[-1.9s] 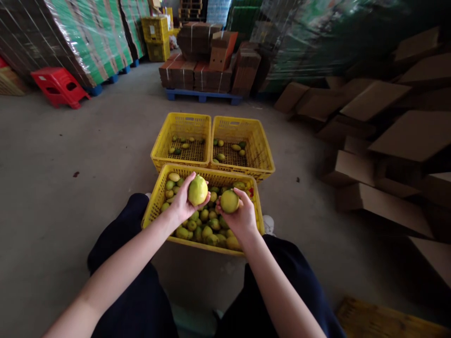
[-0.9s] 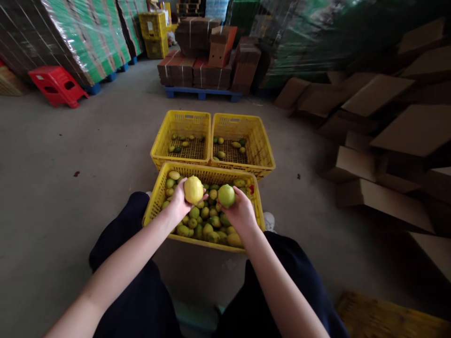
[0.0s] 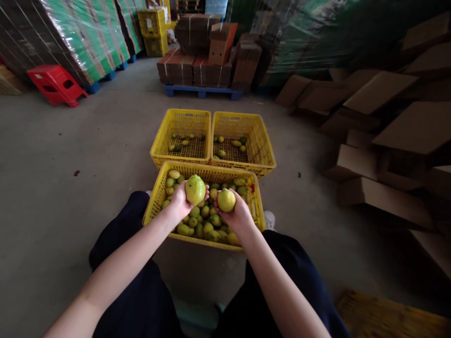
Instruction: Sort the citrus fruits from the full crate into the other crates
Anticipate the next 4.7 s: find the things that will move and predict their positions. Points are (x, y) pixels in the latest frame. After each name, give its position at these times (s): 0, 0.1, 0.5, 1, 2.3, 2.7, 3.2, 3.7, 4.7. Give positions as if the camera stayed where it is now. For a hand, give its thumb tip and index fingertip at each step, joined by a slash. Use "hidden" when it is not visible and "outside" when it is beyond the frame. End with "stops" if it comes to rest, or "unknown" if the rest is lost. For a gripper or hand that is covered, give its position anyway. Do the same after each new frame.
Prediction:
large yellow-green lemon: (195, 189) (197, 190) (199, 189) (197, 190) (196, 195) (201, 204) (206, 201) (216, 203) (221, 194)
small round yellow-green lemon: (226, 200) (225, 199) (226, 200) (225, 201) (231, 206) (232, 211) (214, 191) (202, 189) (196, 183)
left hand: (190, 178)/(200, 177) (190, 179)/(200, 178) (194, 175)/(205, 178) (188, 177)/(199, 178) (197, 173)/(207, 187) (206, 185)/(215, 199) (204, 188)/(214, 176) (194, 174)/(206, 178) (192, 175)/(198, 173)
right hand: (227, 189)/(223, 189) (228, 189)/(226, 190) (228, 188)/(228, 191) (227, 189)/(223, 191) (239, 190)/(227, 198) (241, 193)/(225, 202) (201, 200)/(215, 178) (199, 206)/(212, 187) (221, 184)/(219, 186)

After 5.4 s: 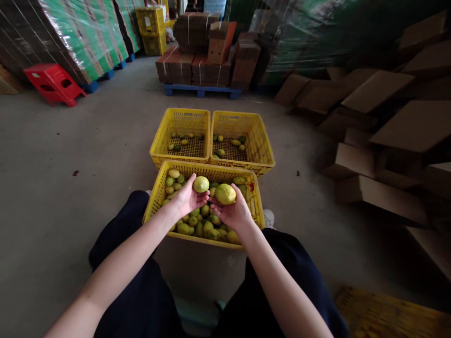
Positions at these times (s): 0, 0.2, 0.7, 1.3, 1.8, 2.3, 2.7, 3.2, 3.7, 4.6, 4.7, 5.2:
large yellow-green lemon: (225, 194) (225, 194) (231, 183) (231, 182) (227, 180) (224, 183) (240, 180) (254, 190) (247, 199) (233, 188) (245, 149) hidden
small round yellow-green lemon: (201, 184) (200, 183) (209, 181) (209, 177) (206, 176) (205, 175) (204, 179) (209, 225) hidden hidden hidden hidden
left hand: (195, 174)/(208, 185) (196, 174)/(207, 185) (215, 192)/(208, 171) (216, 188)/(211, 166) (198, 173)/(201, 170) (206, 175)/(208, 173) (205, 182)/(206, 178) (217, 216)/(213, 217) (180, 167)/(185, 167) (198, 189)/(199, 194) (197, 190)/(198, 196) (179, 208)/(173, 206)
right hand: (229, 184)/(215, 191) (228, 182)/(216, 193) (223, 189)/(237, 175) (221, 190)/(239, 180) (235, 181)/(231, 174) (228, 183)/(223, 178) (245, 177)/(239, 177) (259, 189)/(256, 186) (250, 196)/(248, 194) (236, 181)/(238, 183) (249, 153)/(250, 160) (235, 200)/(236, 204)

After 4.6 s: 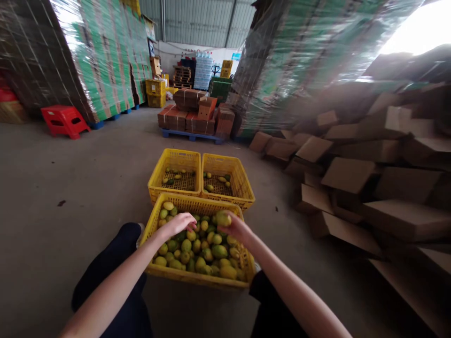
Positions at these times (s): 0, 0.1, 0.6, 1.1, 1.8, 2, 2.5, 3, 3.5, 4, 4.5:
large yellow-green lemon: (223, 219) (231, 187) hidden hidden hidden hidden hidden hidden hidden hidden hidden
oval half-green, half-yellow lemon: hidden hidden hidden hidden (189, 220) (185, 212) (181, 204) (197, 206) (203, 206) (199, 202) (207, 209)
large plump yellow lemon: hidden hidden hidden hidden hidden hidden hidden (220, 213) (226, 213) (212, 219) (225, 214)
left hand: (194, 218)/(195, 223) (193, 219)/(194, 225) (176, 238)/(169, 236) (175, 235)/(170, 232) (196, 225)/(190, 218) (193, 216)/(185, 211) (189, 207)/(182, 204) (202, 203)/(201, 204) (202, 196)/(206, 205) (200, 197)/(199, 200) (214, 219)/(209, 202)
right hand: (225, 212)/(227, 215) (233, 189)/(235, 195) (225, 233)/(226, 238) (220, 224)/(215, 223) (195, 214)/(193, 224) (191, 230)/(192, 232) (181, 238)/(184, 237) (218, 210)/(216, 209) (229, 211)/(222, 210) (209, 224)/(213, 215) (218, 219)/(232, 208)

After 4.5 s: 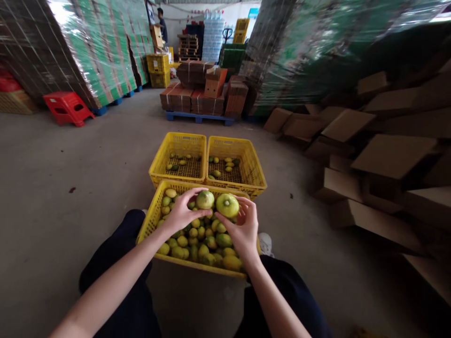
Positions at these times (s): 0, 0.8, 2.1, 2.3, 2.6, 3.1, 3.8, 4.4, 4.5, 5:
large plump yellow lemon: (227, 206) (229, 205) (217, 216) (216, 218) (216, 213) (228, 205) (227, 204) (222, 205) stops
left hand: (213, 212)/(208, 192) (212, 216)/(209, 194) (200, 192)/(204, 207) (201, 192)/(204, 207) (204, 195)/(203, 199) (213, 214)/(206, 195) (208, 206)/(204, 193) (208, 202)/(208, 197) (208, 203)/(208, 196) (200, 196)/(201, 196)
right hand: (217, 211)/(235, 199) (220, 213)/(237, 201) (220, 205)/(211, 223) (220, 206)/(211, 225) (220, 203)/(215, 211) (218, 212)/(235, 201) (222, 211)/(232, 200) (228, 205)/(224, 201) (224, 207)/(222, 201) (227, 205)/(225, 204)

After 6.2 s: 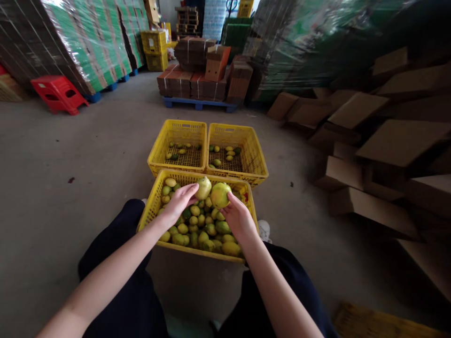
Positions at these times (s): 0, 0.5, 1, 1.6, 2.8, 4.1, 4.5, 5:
left hand: (199, 185)/(202, 186) (202, 186)/(204, 184) (198, 186)/(201, 185) (211, 196)/(208, 189) (209, 196)/(208, 191) (210, 203)/(205, 183) (210, 203)/(207, 183) (203, 185)/(206, 198)
right hand: (229, 190)/(222, 192) (230, 192)/(224, 191) (232, 189)/(222, 190) (222, 194)/(220, 191) (213, 199)/(216, 196) (216, 202)/(232, 187) (217, 203)/(232, 186) (222, 194)/(218, 194)

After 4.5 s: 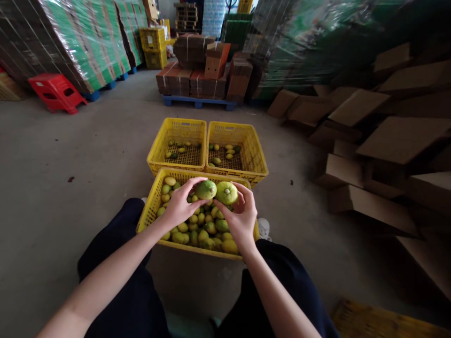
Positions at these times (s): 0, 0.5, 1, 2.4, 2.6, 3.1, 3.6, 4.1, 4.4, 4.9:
oval half-green, half-yellow lemon: (206, 190) (202, 188) (201, 189) (198, 187) (196, 189) (197, 193) (195, 196) (198, 208) (212, 201) (209, 195)
large plump yellow lemon: (226, 193) (219, 198) (219, 198) (233, 202) (228, 202) (229, 202) (211, 196) (198, 188) (188, 186) (184, 194)
left hand: (210, 201)/(207, 181) (202, 183)/(206, 197) (205, 185)/(207, 191) (193, 182)/(202, 185) (191, 178)/(201, 185) (196, 178)/(204, 186) (191, 184)/(199, 186) (189, 182)/(199, 178) (182, 177)/(191, 176) (179, 179)/(186, 181)
right hand: (217, 201)/(232, 184) (222, 192)/(218, 192) (221, 187)/(214, 195) (237, 192)/(232, 191) (235, 189)/(227, 193) (234, 186)/(223, 191) (210, 192)/(213, 183) (186, 214)/(193, 198) (203, 202)/(211, 194) (217, 192)/(211, 185)

